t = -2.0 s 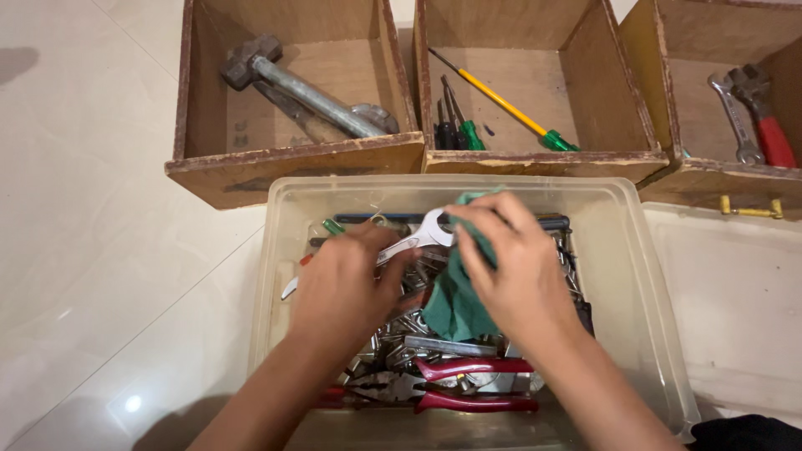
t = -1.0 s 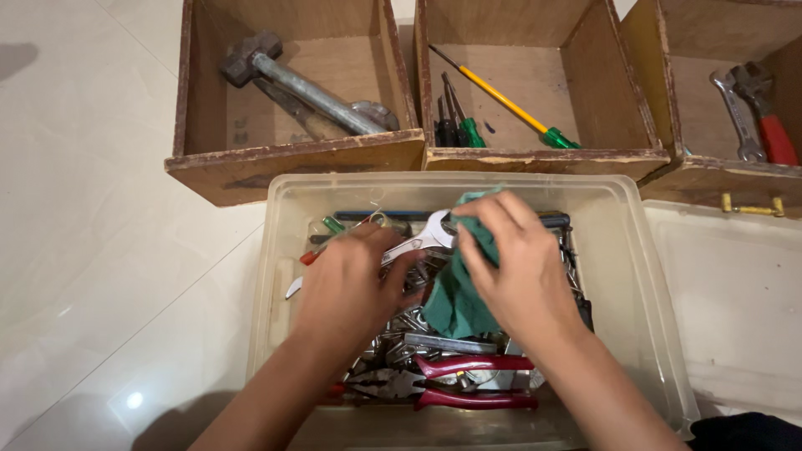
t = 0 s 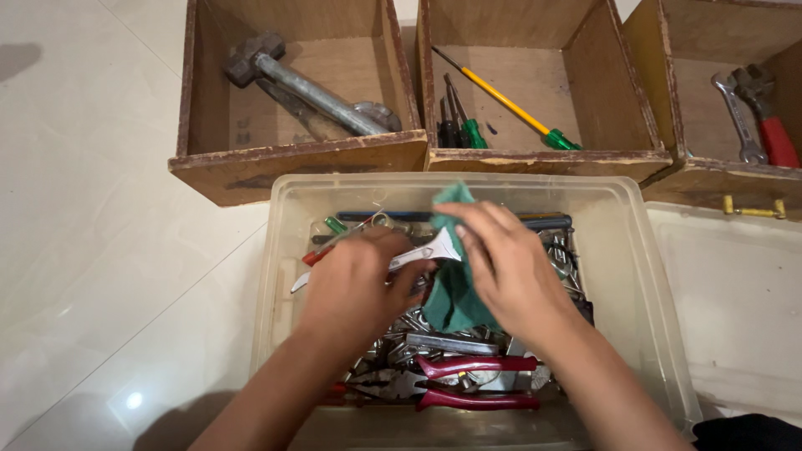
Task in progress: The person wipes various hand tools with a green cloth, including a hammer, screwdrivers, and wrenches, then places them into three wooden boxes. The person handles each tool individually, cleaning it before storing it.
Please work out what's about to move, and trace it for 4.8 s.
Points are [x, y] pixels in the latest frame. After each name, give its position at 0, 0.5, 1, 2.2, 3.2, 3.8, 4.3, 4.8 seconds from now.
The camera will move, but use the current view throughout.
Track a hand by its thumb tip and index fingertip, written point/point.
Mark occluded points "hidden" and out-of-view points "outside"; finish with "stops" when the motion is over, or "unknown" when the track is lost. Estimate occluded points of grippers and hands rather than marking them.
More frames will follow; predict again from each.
silver open-end wrench: [393, 263] [395, 266] [418, 249] [417, 260] [408, 250] [408, 255] [415, 259] [416, 258]
green cloth: [454, 268] [470, 276] [487, 264] [447, 263] [453, 261] [464, 263] [459, 263] [448, 261]
left hand: [426, 269]/[410, 256] [435, 276]/[421, 256] [423, 263]/[414, 251] [423, 270]/[419, 275] [411, 257]/[413, 276] [413, 253]/[417, 272] [415, 262]/[410, 274] [417, 267]/[420, 271]
right hand: [462, 232]/[442, 209] [458, 237]/[451, 226] [522, 188]/[507, 176] [450, 271]/[424, 240] [442, 260]/[437, 231] [460, 245]/[458, 224] [451, 243]/[447, 221] [438, 252]/[426, 228]

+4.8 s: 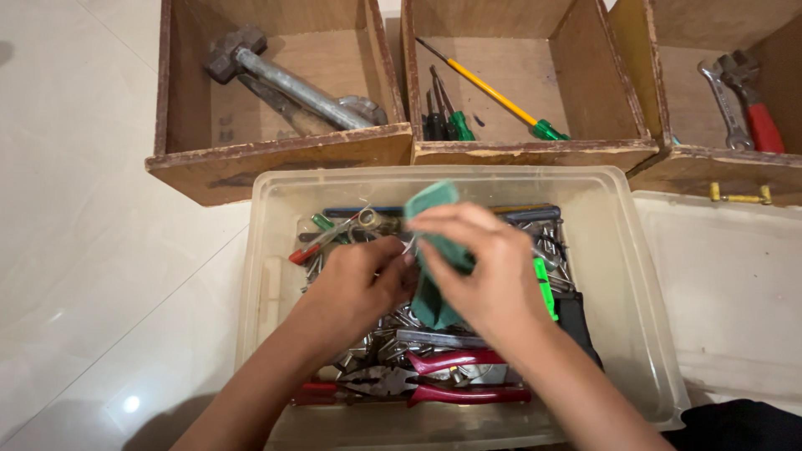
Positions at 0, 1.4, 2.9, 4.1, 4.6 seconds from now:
silver open-end wrench: [406, 253] [395, 292] [394, 276] [387, 277] [388, 274]
green cloth: [437, 256] [418, 268] [431, 266] [413, 285] [409, 288]
left hand: [407, 263]/[410, 266] [365, 209]/[424, 240] [359, 194]/[421, 246] [357, 202]/[418, 245] [356, 200]/[416, 244]
right hand: [427, 246]/[415, 223] [393, 267]/[397, 248] [443, 249]/[425, 228] [392, 276]/[391, 263] [377, 301]/[373, 281]

